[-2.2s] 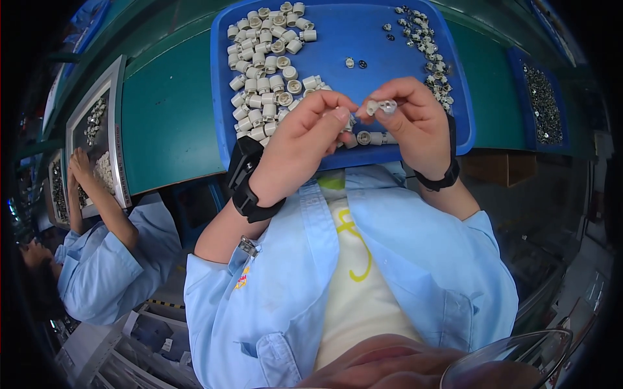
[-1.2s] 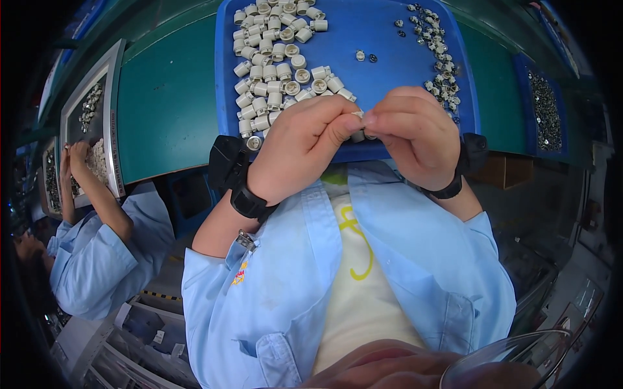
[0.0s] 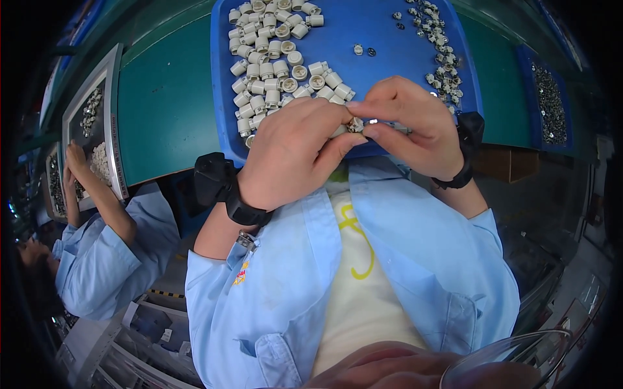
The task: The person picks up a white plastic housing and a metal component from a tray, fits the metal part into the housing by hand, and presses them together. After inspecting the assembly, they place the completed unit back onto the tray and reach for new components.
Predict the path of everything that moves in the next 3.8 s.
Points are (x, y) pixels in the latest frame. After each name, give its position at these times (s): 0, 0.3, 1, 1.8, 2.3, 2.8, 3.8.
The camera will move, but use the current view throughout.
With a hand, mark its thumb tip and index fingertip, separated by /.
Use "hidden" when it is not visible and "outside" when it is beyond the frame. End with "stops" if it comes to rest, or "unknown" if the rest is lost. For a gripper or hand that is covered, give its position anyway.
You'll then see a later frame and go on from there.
white cylindrical housing: (339, 129) (334, 118) (342, 110) (344, 117) (345, 124) (342, 129) (339, 125)
small white insert with metal contacts: (355, 124) (366, 124) (359, 107) (356, 117) (358, 123) (354, 129) (350, 125)
round metal cap: (360, 122) (358, 130) (368, 107) (364, 117) (366, 124) (361, 130) (357, 126)
left hand: (349, 141)/(347, 123) (352, 133)/(353, 122) (328, 100)/(351, 108) (324, 98)/(349, 133) (325, 102)/(348, 138) (326, 107)/(342, 144) (319, 101)/(339, 138)
right hand: (374, 134)/(361, 115) (377, 129)/(368, 115) (370, 114)/(363, 97) (374, 119)/(367, 105) (369, 136)/(366, 110) (366, 143)/(367, 125) (361, 137)/(368, 125)

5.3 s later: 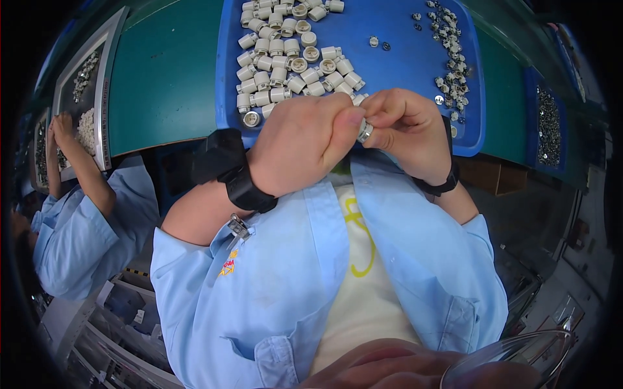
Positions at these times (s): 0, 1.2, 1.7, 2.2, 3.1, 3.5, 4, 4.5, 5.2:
white cylindrical housing: hidden hidden hidden (314, 13) (336, 65) (338, 99) (325, 105) (321, 92) hidden
small white insert with metal contacts: (374, 42) (374, 42) (374, 42) (396, 37) (413, 75) (379, 93) (363, 95) (356, 88) (372, 94)
round metal cap: (386, 46) (386, 46) (386, 46) (389, 55) (395, 80) (376, 72) (368, 86) (360, 100) (358, 92)
left hand: (361, 113)/(340, 125) (308, 52)/(301, 51) (301, 46)/(298, 43) (323, 16)/(318, 8) (359, 65)/(366, 63) (368, 105)/(374, 94) (356, 108)/(363, 88) (349, 94)/(358, 80) (339, 95)/(348, 86)
right hand: (367, 145)/(379, 126) outside outside (395, 45)/(381, 31) (418, 85)/(413, 66) (381, 106)/(390, 92) (378, 108)/(375, 96) (370, 111)/(371, 96) (365, 115)/(365, 82)

